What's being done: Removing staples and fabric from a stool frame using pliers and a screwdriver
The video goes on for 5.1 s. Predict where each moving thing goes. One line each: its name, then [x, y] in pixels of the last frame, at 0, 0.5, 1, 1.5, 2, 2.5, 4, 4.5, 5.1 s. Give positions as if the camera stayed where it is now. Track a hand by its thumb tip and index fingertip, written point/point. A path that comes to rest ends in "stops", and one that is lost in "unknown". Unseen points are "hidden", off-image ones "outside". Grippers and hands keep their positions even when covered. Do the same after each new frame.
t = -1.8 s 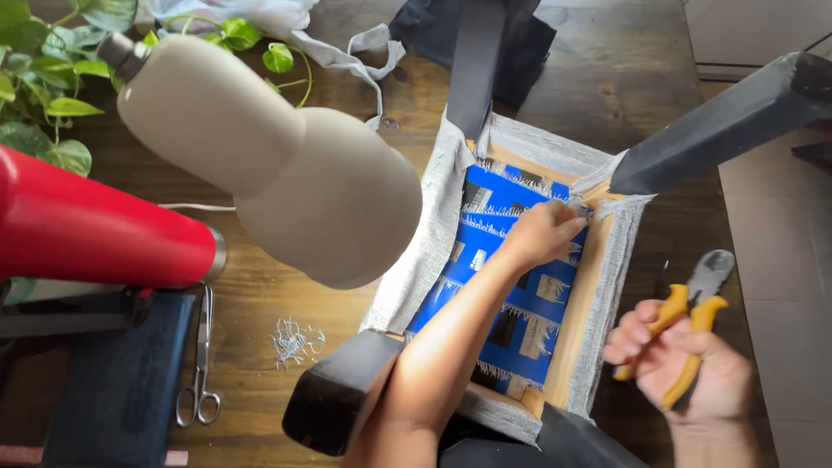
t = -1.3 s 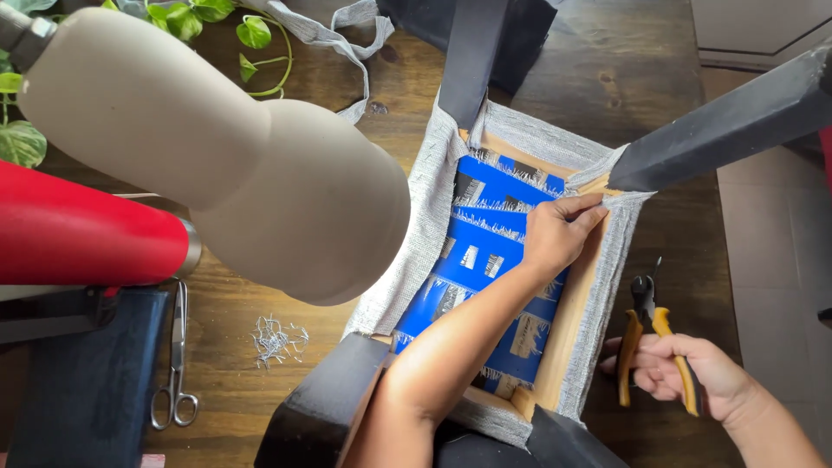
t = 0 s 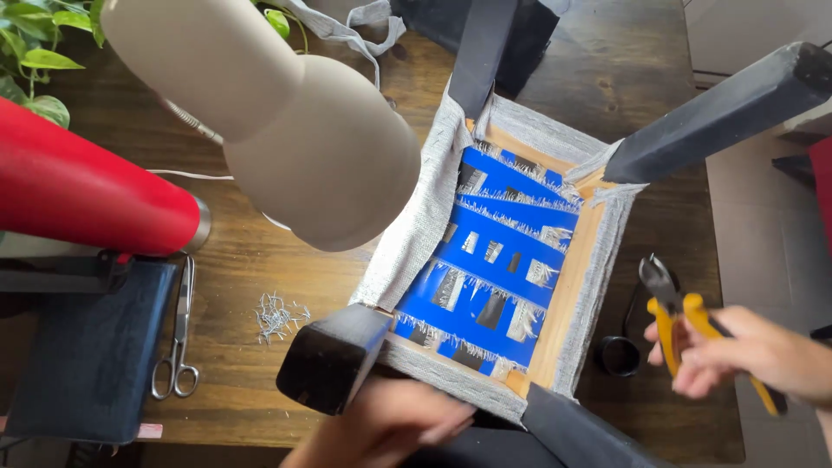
yellow-handled cutting pliers: [681, 319] [659, 211] [718, 218] [679, 184] [619, 184] [565, 161] [552, 192] [576, 233] [570, 186]
left hand: [454, 407]/[425, 414] [320, 366]/[316, 370] [572, 239]/[578, 208] [577, 230]/[600, 191] [615, 188]/[615, 166] [585, 184]/[577, 157] [577, 200]/[570, 187] [562, 221]/[576, 215] [586, 208]/[577, 217]
right hand: [681, 355]/[651, 352] [712, 239]/[717, 234] [732, 243]/[731, 231] [735, 198]/[742, 179] [644, 176]/[653, 171] [546, 166]/[583, 142] [514, 194]/[513, 201] [521, 294]/[531, 297] [548, 184]/[538, 179]

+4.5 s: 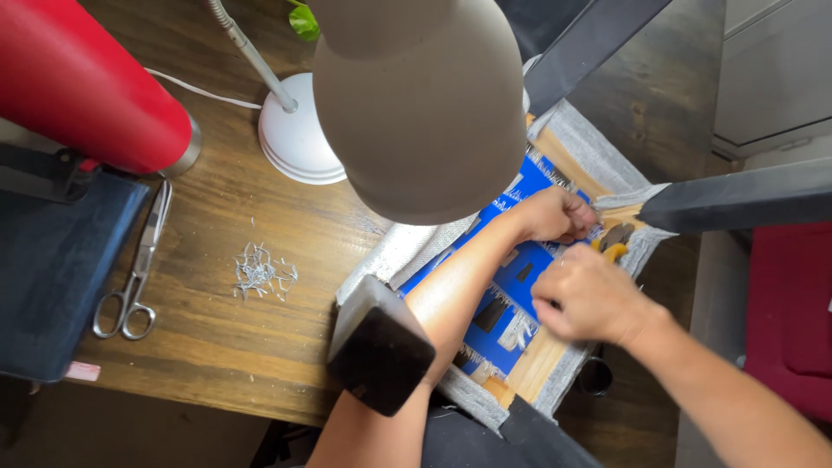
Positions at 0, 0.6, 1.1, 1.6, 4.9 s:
yellow-handled cutting pliers: [611, 247] [634, 200] [635, 189] [627, 174] [723, 304]
left hand: [584, 231]/[598, 228] [617, 225]/[607, 231] [627, 204]/[605, 221] [621, 199]/[608, 213] [471, 421]/[481, 419]
right hand: [539, 295]/[547, 300] [610, 193]/[600, 184] [610, 138]/[585, 137] [598, 172]/[580, 139] [687, 286]/[701, 247]

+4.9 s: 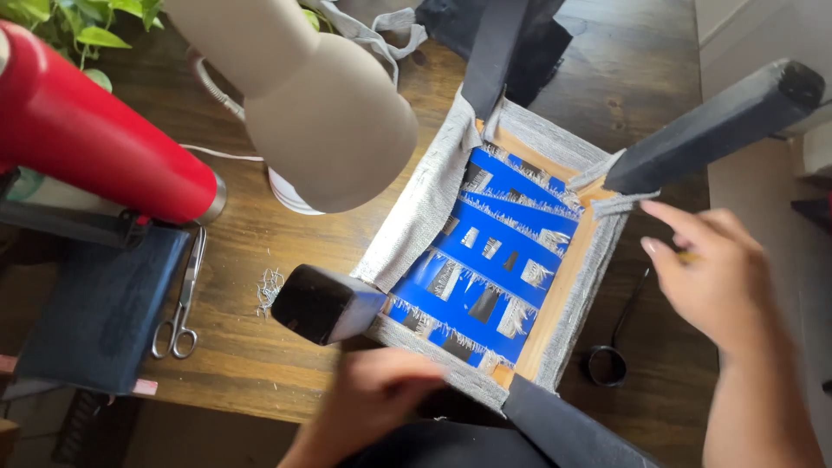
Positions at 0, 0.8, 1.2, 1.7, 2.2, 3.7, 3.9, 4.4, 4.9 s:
yellow-handled cutting pliers: [686, 257] [687, 252] [713, 225] [753, 146] [773, 225] [738, 369] [740, 390] [716, 384] [756, 348]
upholstered stool with black legs and blue webbing: [487, 254] [487, 254] [487, 254] [487, 254] [487, 254] [503, 243] [528, 238] [544, 242] [535, 239]
left hand: [437, 385]/[443, 381] [470, 369]/[476, 358] [590, 185]/[592, 160] [622, 123]/[616, 130] [577, 111]/[579, 146] [611, 265]/[648, 212] [630, 293]/[684, 251] [661, 308]/[680, 244] [666, 270]/[657, 243]
right hand: [651, 247]/[651, 207] [737, 193]/[739, 178] [748, 158]/[750, 141] [746, 76]/[738, 41] outside/[826, 157] [807, 372]/[821, 372] [815, 376]/[823, 368] [780, 351]/[783, 336] [787, 300]/[776, 285]

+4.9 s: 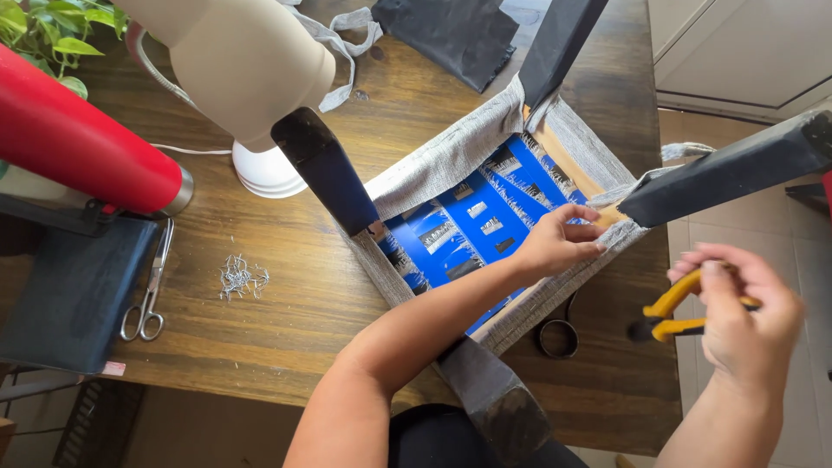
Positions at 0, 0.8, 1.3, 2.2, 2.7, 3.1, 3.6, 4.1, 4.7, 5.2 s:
yellow-handled cutting pliers: [676, 313] [660, 332] [648, 301] [580, 255] [608, 247] [604, 240] [616, 267] [594, 273] [585, 265] [580, 273]
black-handled screwdriver: [568, 309] hidden hidden hidden hidden hidden hidden hidden hidden [536, 304]
upholstered stool with black legs and blue webbing: [484, 224] [429, 222] stops
left hand: [603, 246]/[596, 220] [590, 246]/[619, 207] [593, 247]/[601, 237] [538, 209]/[547, 190] [544, 202]/[553, 184] [546, 204]/[552, 184] [544, 206]/[546, 210] [542, 208]/[534, 202] [543, 196]/[538, 212] [553, 247]/[529, 208]
right hand: [701, 263]/[692, 250] [722, 369]/[721, 351] [672, 340]/[712, 319] [584, 263]/[598, 287] [622, 255]/[594, 259] [623, 238]/[591, 247] [626, 282]/[607, 280] [582, 291]/[606, 289] [570, 293]/[596, 289] [523, 319]/[541, 270]

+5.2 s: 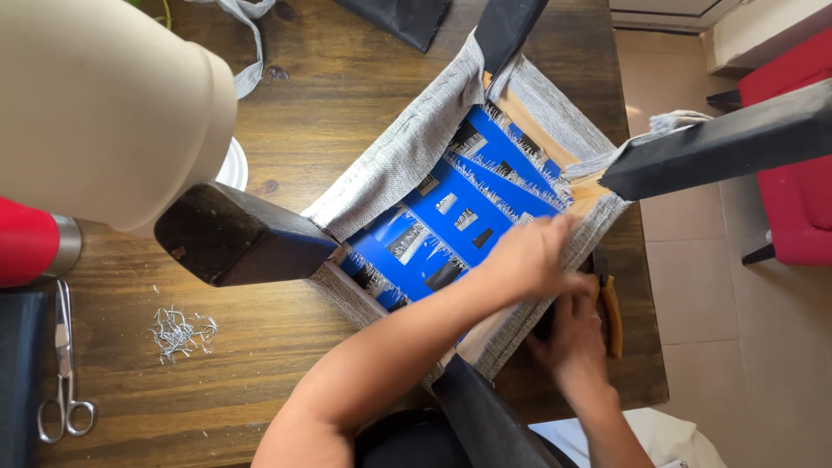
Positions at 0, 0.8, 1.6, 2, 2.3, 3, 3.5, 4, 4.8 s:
black-handled screwdriver: [551, 319] [721, 288] [716, 244] [710, 227] [703, 244] [676, 267] [721, 240] [714, 246] [726, 246]
left hand: [598, 282]/[576, 226] [572, 280]/[589, 216] [564, 290]/[565, 223] [558, 288]/[564, 223] [559, 288]/[564, 223] [571, 288]/[613, 206] [574, 284]/[582, 214] [575, 288]/[582, 219] [580, 289]/[596, 210]
right hand: [534, 331]/[564, 284] [734, 310]/[721, 291] [726, 255]/[720, 243] [722, 240]/[713, 233] [711, 261]/[700, 252] [687, 284]/[690, 277] [738, 255]/[725, 245] [725, 258]/[724, 252] [738, 254]/[735, 255]

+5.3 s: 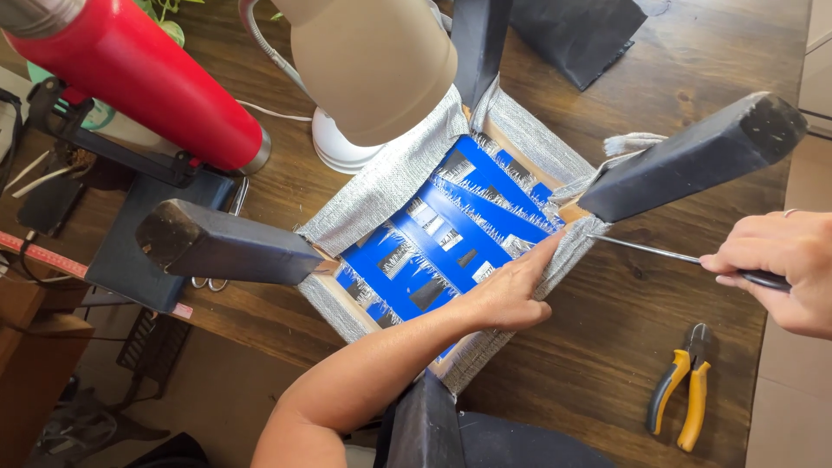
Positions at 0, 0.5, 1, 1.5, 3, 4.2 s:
black-handled screwdriver: [702, 261] [703, 252] [709, 245] [671, 264] [655, 282] [711, 284]
right hand: [714, 272]/[711, 269] [719, 262]/[718, 261] [714, 257]/[725, 260] [669, 275]/[665, 268] [665, 296]/[670, 290] [716, 297]/[717, 289]

